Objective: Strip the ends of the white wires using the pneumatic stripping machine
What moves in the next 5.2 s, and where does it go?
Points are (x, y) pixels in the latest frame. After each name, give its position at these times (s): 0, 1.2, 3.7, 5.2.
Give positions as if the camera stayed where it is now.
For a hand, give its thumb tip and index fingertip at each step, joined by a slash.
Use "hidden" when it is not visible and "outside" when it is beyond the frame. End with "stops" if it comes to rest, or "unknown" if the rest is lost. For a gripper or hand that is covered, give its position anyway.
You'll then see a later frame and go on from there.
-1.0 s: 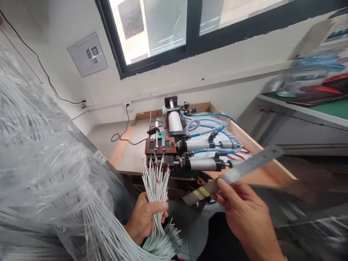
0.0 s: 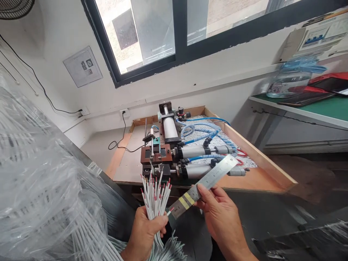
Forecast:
bundle of white wires with red stripped tips: (156, 207) (156, 209) (162, 214) (167, 217)
steel ruler with yellow tape: (202, 186) (204, 190) (220, 180) (223, 177)
left hand: (167, 215)/(166, 218) (168, 220)/(167, 221) (168, 231)/(163, 226) (177, 239)/(172, 241)
right hand: (200, 184)/(198, 183) (196, 189)/(197, 190) (207, 178)/(206, 178) (211, 174)/(211, 175)

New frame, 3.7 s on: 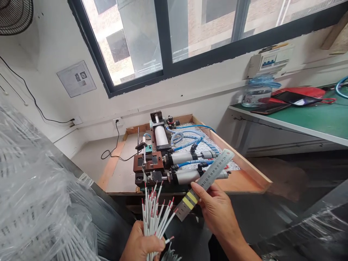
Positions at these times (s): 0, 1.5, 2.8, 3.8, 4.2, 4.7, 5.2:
steel ruler with yellow tape: (204, 184) (207, 181) (207, 182) (203, 188) (241, 194) (218, 188) (214, 188)
left hand: (161, 242)/(156, 236) (169, 248)/(164, 251) (161, 251)/(158, 242) (164, 249)/(161, 251) (159, 243)/(155, 243) (165, 244)/(158, 252) (163, 245)/(158, 249)
right hand: (193, 183)/(194, 183) (197, 179)/(197, 180) (197, 181)/(197, 181) (180, 204)/(183, 202) (208, 187)/(212, 191) (198, 178)/(200, 182) (194, 179)/(196, 184)

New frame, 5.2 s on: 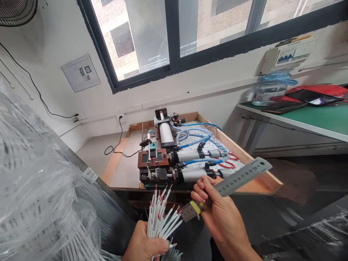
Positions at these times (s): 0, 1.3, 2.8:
bundle of white wires with red stripped tips: (160, 225) (162, 227) (166, 234)
steel ruler with yellow tape: (226, 188) (227, 189) (234, 196)
left hand: (168, 242)/(162, 245) (172, 248)/(170, 252) (174, 256)/(167, 258)
right hand: (204, 178)/(206, 182) (205, 177)/(206, 183) (210, 181)/(212, 186)

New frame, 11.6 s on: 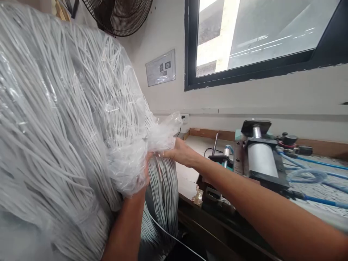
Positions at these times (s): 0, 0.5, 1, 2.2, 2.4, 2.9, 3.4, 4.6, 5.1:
bundle of unstripped white wires: (162, 185) (177, 210) (192, 236) outside (196, 214) (186, 215) (190, 219) (180, 199) (186, 199)

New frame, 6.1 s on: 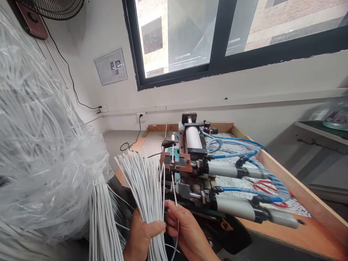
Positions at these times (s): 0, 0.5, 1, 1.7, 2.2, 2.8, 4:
bundle of unstripped white wires: (151, 210) (147, 208) (149, 211) (146, 211) (149, 212) (147, 208) (145, 205)
single white wire: (176, 202) (191, 205) (183, 200) (195, 209) (193, 211) (198, 207) hidden
single white wire: (164, 192) (174, 204) (173, 201) (190, 205) (190, 206) (195, 202) hidden
single white wire: hidden hidden (162, 191) (171, 205) (181, 204) (189, 201) hidden
left hand: (163, 225)/(160, 208) (158, 222)/(156, 215) (162, 228)/(162, 216) (159, 225)/(156, 218) (162, 228)/(161, 218) (161, 222)/(157, 215) (158, 218)/(156, 212)
right hand: (169, 201)/(165, 206) (171, 210)/(170, 217) (164, 205)/(162, 212) (170, 215)/(169, 227) (166, 213)/(164, 215) (175, 209)/(170, 213) (176, 217)/(176, 232)

